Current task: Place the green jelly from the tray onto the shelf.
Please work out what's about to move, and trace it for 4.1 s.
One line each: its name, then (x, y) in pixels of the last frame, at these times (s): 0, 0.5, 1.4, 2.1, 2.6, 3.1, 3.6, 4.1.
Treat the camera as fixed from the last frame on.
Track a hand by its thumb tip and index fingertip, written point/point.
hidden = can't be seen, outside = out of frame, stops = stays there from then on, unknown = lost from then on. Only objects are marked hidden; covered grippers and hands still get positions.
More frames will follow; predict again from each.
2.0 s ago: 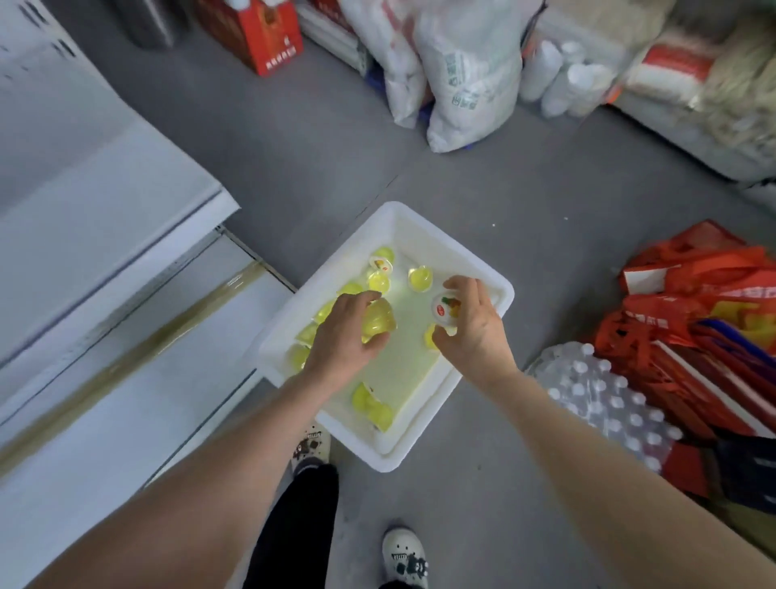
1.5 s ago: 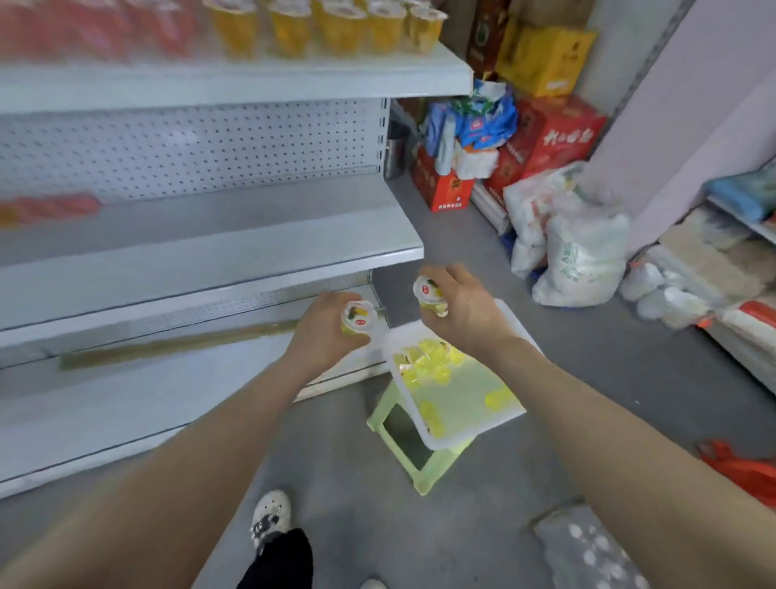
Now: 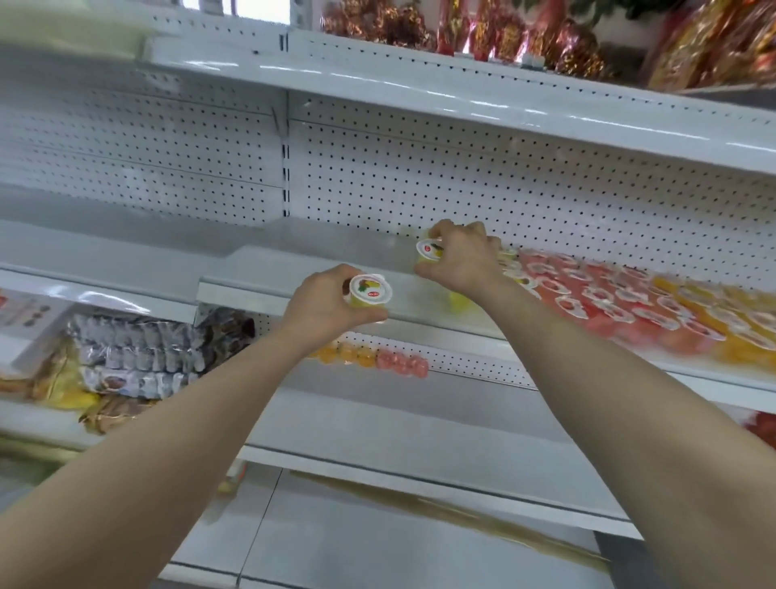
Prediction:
green jelly cup: (369, 291) (400, 276) (424, 283) stops
left hand: (390, 315)/(370, 285) (413, 294)/(399, 270) (428, 291)/(420, 253) outside outside outside outside outside
right hand: (416, 266)/(432, 239) (416, 270)/(437, 256) (491, 281)/(498, 254) outside outside outside outside outside

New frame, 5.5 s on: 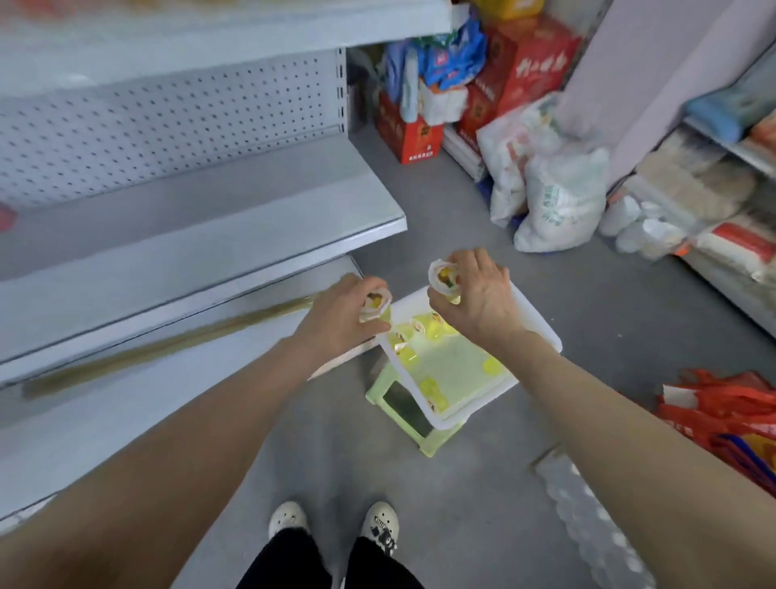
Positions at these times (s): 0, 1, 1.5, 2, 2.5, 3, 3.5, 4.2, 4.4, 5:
green jelly cup: (375, 306) outside outside outside outside outside outside stops
green jelly cup: (445, 279) outside hidden outside outside outside stops
left hand: (388, 328)/(385, 294) outside outside outside outside outside outside (98, 261)/(97, 212) (327, 270)/(330, 238) (446, 323)/(451, 305)
right hand: (435, 292)/(452, 270) outside unknown

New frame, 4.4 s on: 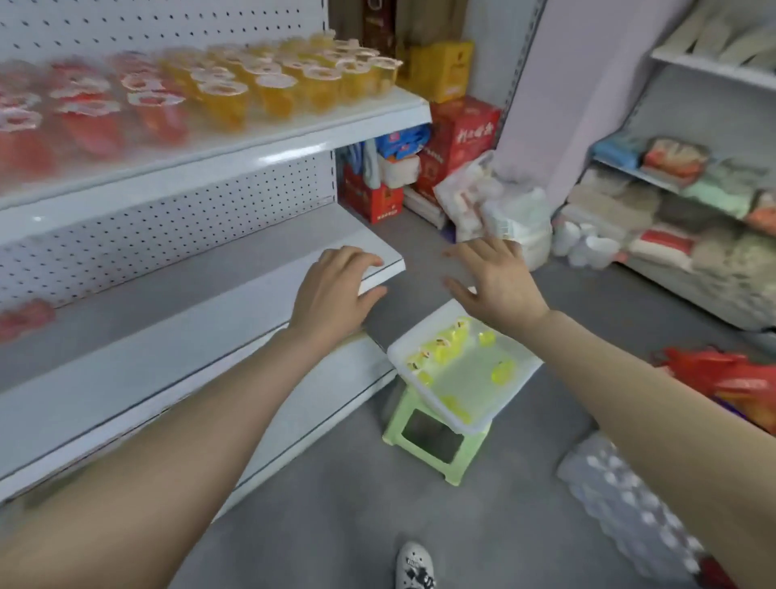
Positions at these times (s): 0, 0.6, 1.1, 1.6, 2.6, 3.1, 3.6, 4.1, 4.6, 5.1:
green jelly cup: hidden hidden (457, 337) (458, 347) (461, 315) (358, 305) outside outside outside outside
green jelly cup: (500, 376) (500, 376) (500, 376) (492, 375) (517, 295) (415, 247) (21, 313) outside outside outside
left hand: (380, 290)/(377, 267) (454, 336)/(454, 320) (449, 356)/(456, 339) (447, 355)/(454, 348) (461, 332)/(454, 312) (373, 324)/(357, 284) (48, 446)/outside outside outside outside
right hand: (450, 281)/(453, 258) (503, 350)/(506, 330) (495, 376)/(499, 361) (500, 385)/(495, 374) (511, 309)/(527, 299) (399, 265)/(419, 245) (28, 320)/(74, 272) outside outside outside

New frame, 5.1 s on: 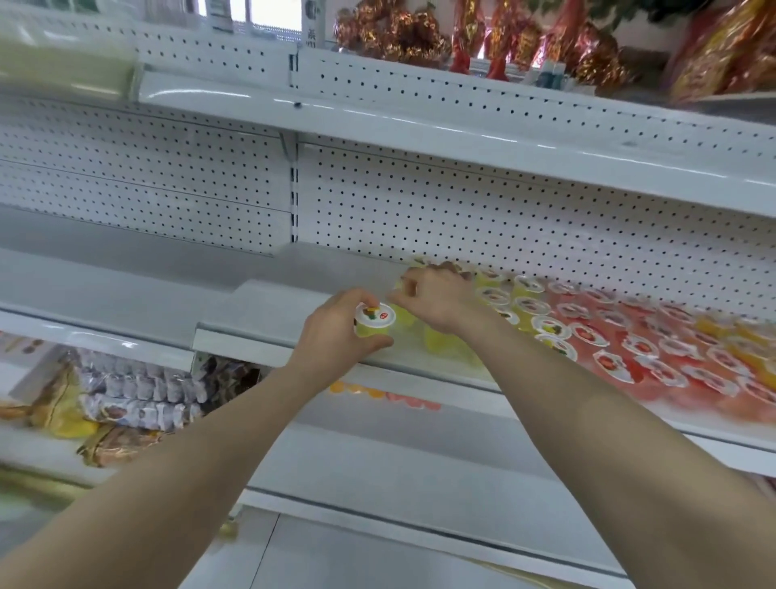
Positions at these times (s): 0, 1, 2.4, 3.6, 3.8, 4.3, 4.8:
green jelly cup: (373, 318) (391, 330) stops
left hand: (392, 342)/(374, 311) (520, 452)/(519, 405) outside outside outside outside outside
right hand: (391, 293)/(412, 298) (596, 460)/(603, 426) outside outside outside outside outside

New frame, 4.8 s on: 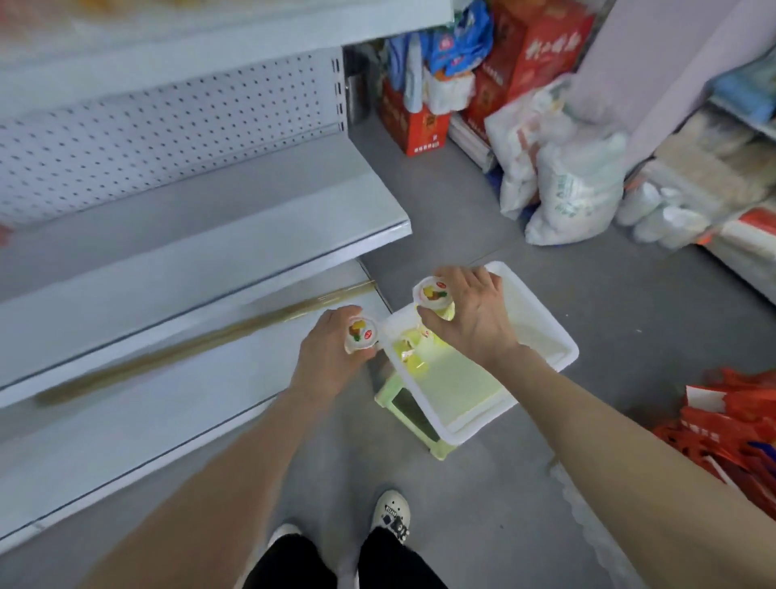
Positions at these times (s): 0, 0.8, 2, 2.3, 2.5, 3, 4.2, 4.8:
green jelly cup: (360, 333) outside outside outside outside outside outside outside
green jelly cup: (434, 295) outside outside outside outside outside outside hidden
left hand: (374, 353)/(359, 312) outside outside outside outside outside outside (433, 296)/(441, 257)
right hand: (424, 308)/(438, 280) outside outside outside outside outside outside (519, 307)/(536, 277)

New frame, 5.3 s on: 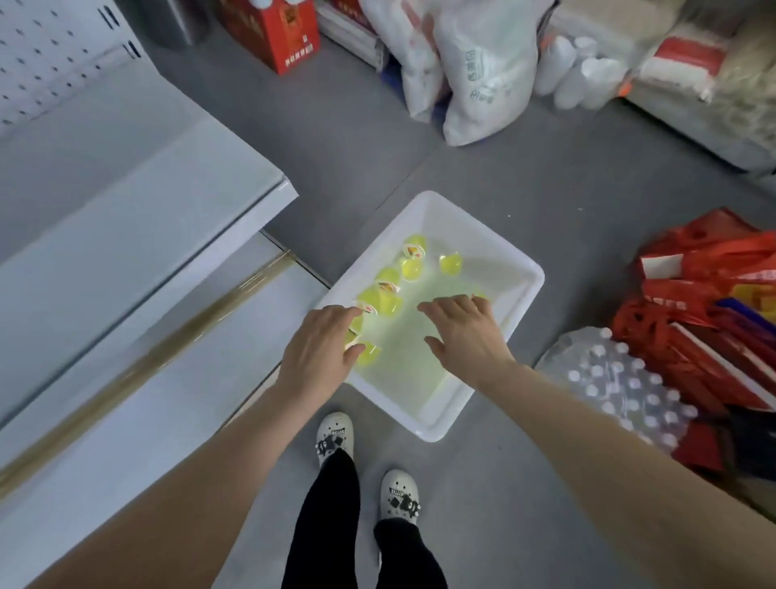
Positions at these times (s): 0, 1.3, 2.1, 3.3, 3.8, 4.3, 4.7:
green jelly cup: (388, 281) (406, 282) (350, 327) hidden hidden hidden hidden
green jelly cup: (388, 302) (434, 316) (448, 296) hidden hidden hidden hidden
left hand: (361, 349)/(357, 314) (390, 294)/(407, 283) (362, 357)/(355, 308) unknown
right hand: (433, 346)/(427, 313) (437, 341)/(443, 317) (443, 317)/(444, 267) unknown

